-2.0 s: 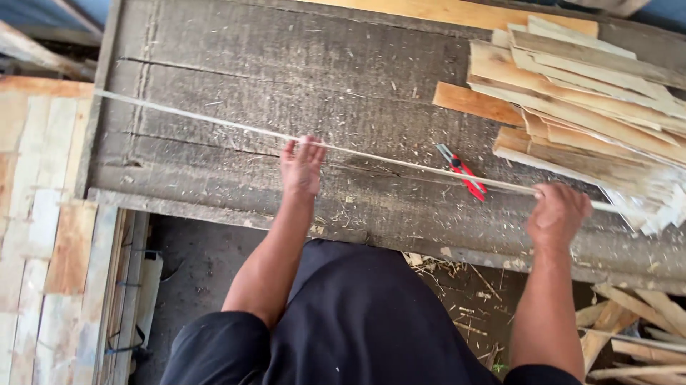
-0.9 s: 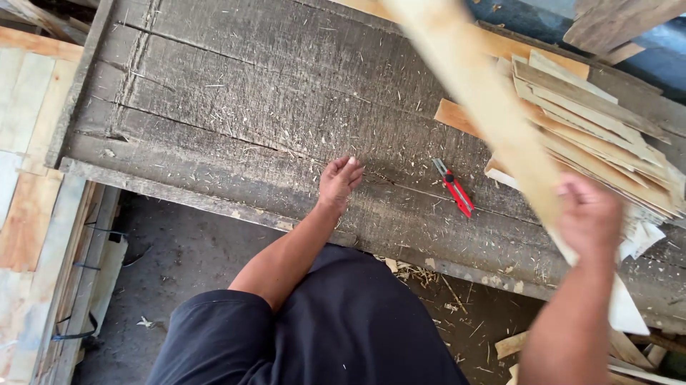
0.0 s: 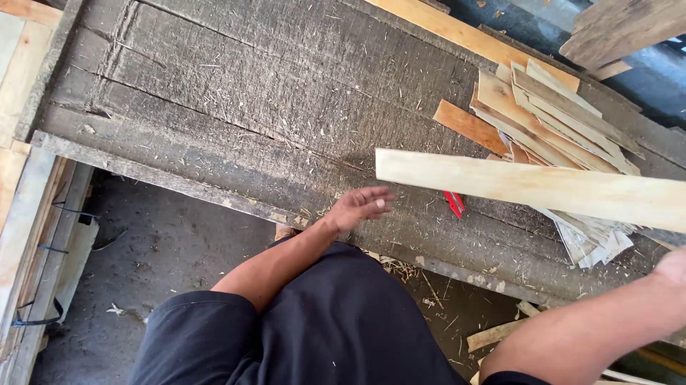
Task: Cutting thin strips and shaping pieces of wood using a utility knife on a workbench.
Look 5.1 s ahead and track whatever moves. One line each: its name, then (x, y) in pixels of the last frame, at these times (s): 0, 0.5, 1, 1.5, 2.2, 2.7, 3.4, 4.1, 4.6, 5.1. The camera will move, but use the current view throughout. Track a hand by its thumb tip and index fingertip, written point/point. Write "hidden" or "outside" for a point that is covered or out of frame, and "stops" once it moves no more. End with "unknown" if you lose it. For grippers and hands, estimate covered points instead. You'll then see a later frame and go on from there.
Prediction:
long pale wood veneer strip: (513, 185) (519, 215) (460, 207) (354, 158) (253, 124) (207, 119) (193, 115) (170, 108) (176, 108) (197, 114)
red utility knife: (452, 200) (452, 200) (452, 200) (452, 200) (452, 200) (452, 200) (452, 200) (443, 180) (419, 188) (416, 186)
left hand: (381, 204)/(387, 189) (357, 176)/(364, 176) (360, 181)/(367, 183) (246, 126)/(256, 126) (156, 112)/(165, 109) (163, 117)/(162, 110) (205, 135)/(200, 130) (203, 130)/(198, 132) (357, 178)/(364, 176) (376, 189)/(391, 176)

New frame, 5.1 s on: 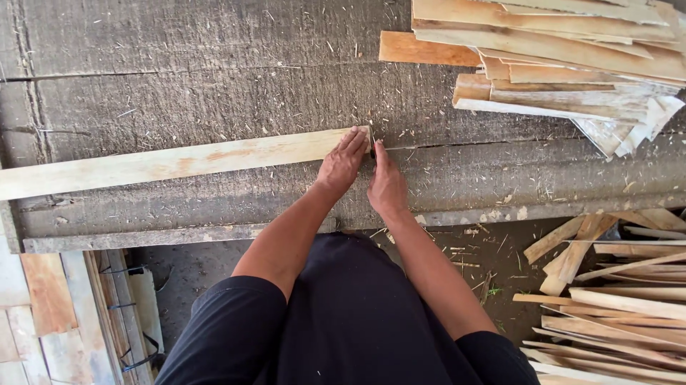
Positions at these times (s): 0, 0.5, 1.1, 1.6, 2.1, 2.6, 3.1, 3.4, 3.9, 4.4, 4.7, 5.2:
right hand: (376, 173)/(382, 139) (376, 173)/(382, 137) (377, 173)/(380, 134) (376, 173)/(379, 137) (380, 180)/(381, 147) (380, 163)/(383, 131) (377, 160)/(378, 130) stops

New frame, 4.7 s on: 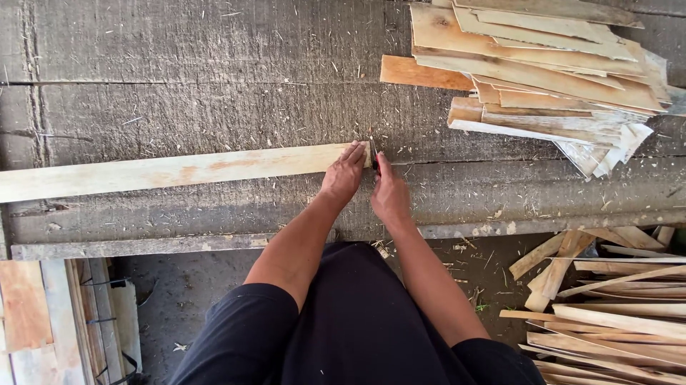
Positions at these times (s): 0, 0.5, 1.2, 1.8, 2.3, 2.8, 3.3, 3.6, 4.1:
long pale wood veneer strip: (129, 174) (127, 176) (129, 175) (125, 175) (125, 174) (130, 174) (125, 176) (129, 175) (117, 183)
red utility knife: (376, 163) (375, 162) (373, 159) (381, 171) (374, 161) (374, 157) (381, 173) (393, 164) (400, 148)
left hand: (355, 166)/(363, 152) (353, 165)/(364, 151) (354, 166)/(363, 151) (356, 166)/(364, 152) (357, 163)/(363, 151) (357, 163)/(364, 150) (354, 162)/(364, 151) (342, 162)/(356, 133) (343, 183)/(346, 151)
right hand: (379, 179)/(382, 152) (378, 180)/(380, 152) (378, 172)/(379, 148) (384, 189)/(383, 161) (376, 180)/(379, 150) (378, 170)/(379, 147) (384, 188)/(383, 162) (391, 179)/(402, 152) (403, 160)/(404, 160)

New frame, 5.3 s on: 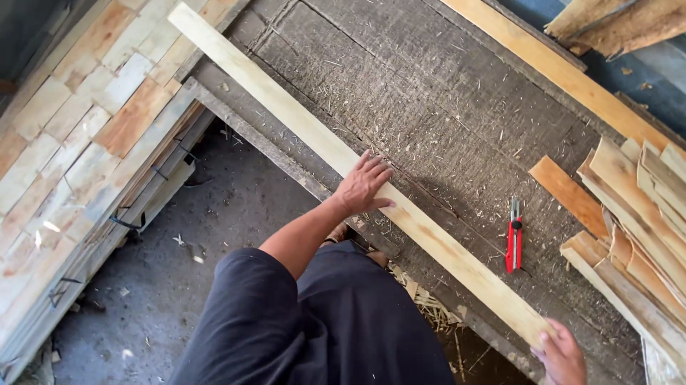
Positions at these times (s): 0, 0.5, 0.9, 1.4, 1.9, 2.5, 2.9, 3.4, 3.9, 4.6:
long pale wood veneer strip: (362, 178) (380, 209) (385, 210) (372, 207) (364, 198) (364, 197) (368, 208) stops
white-edged wood veneer piece: (624, 302) (624, 302) (624, 302) (624, 302) (624, 302) (624, 302) (624, 302) (662, 287) (645, 297) (625, 302)
left hand: (396, 207)/(391, 169) (385, 237)/(395, 206) (384, 231)/(398, 205) (371, 222)/(383, 204) (365, 212)/(376, 200) (365, 207)/(364, 178) (394, 207)/(385, 169) (437, 228)/(445, 186) stops
right hand: (541, 332)/(544, 318) (580, 345)/(580, 344) (593, 350)/(597, 350) (575, 362)/(585, 364) (554, 354)/(572, 361) (558, 346)/(579, 361) (613, 324)/(621, 329) (676, 290)/(673, 290) (685, 290)/outside (631, 149)/(680, 127)

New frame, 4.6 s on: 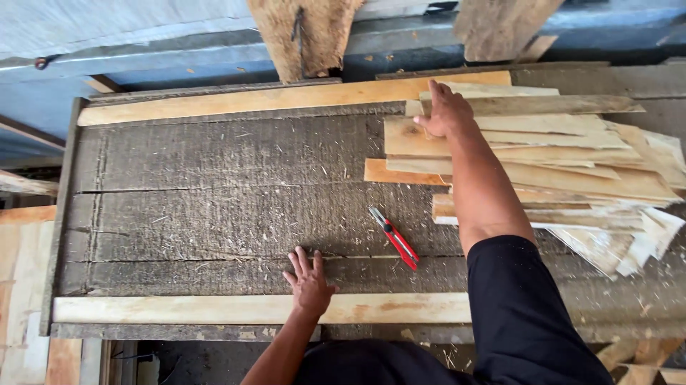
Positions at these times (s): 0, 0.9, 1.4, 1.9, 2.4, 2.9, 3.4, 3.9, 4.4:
red utility knife: (394, 238) (394, 238) (394, 238) (394, 238) (394, 238) (395, 243) (393, 243) (380, 261) (344, 283)
short brownish wood veneer strip: (531, 105) (487, 139) (378, 200) (345, 208) (349, 194) (350, 195) (340, 210) (335, 204) (278, 193)
left hand: (338, 289)/(315, 251) (336, 290)/(313, 251) (358, 277)/(364, 276) (340, 286)/(344, 280) (340, 275)/(343, 271) (335, 280)/(340, 276) (314, 300)/(327, 289) (308, 299)/(320, 286) (285, 266)/(289, 256)
right hand: (417, 120)/(434, 81) (423, 185)/(420, 168) (341, 335)/(339, 324) (337, 329)/(343, 302) (355, 304)/(348, 287) (393, 280)/(398, 262) (397, 268)/(400, 257) (362, 292)/(364, 288) (310, 321)/(312, 306)

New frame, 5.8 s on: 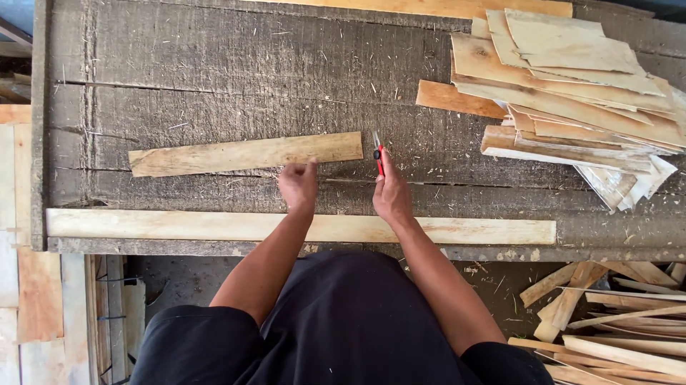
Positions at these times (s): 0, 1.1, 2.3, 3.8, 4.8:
red utility knife: (379, 157) (371, 152) (393, 181) (388, 148) (385, 156)
short brownish wood veneer strip: (249, 154) (253, 158) (256, 159) (271, 155) (269, 154)
left hand: (312, 160)/(310, 168) (358, 159)/(360, 141) (357, 156)/(359, 152) (363, 154)/(374, 143) (366, 150)/(372, 144)
right hand: (381, 176)/(387, 146) (375, 175)/(377, 145) (392, 197)/(400, 168) (388, 175)/(391, 135) (391, 178)/(390, 146)

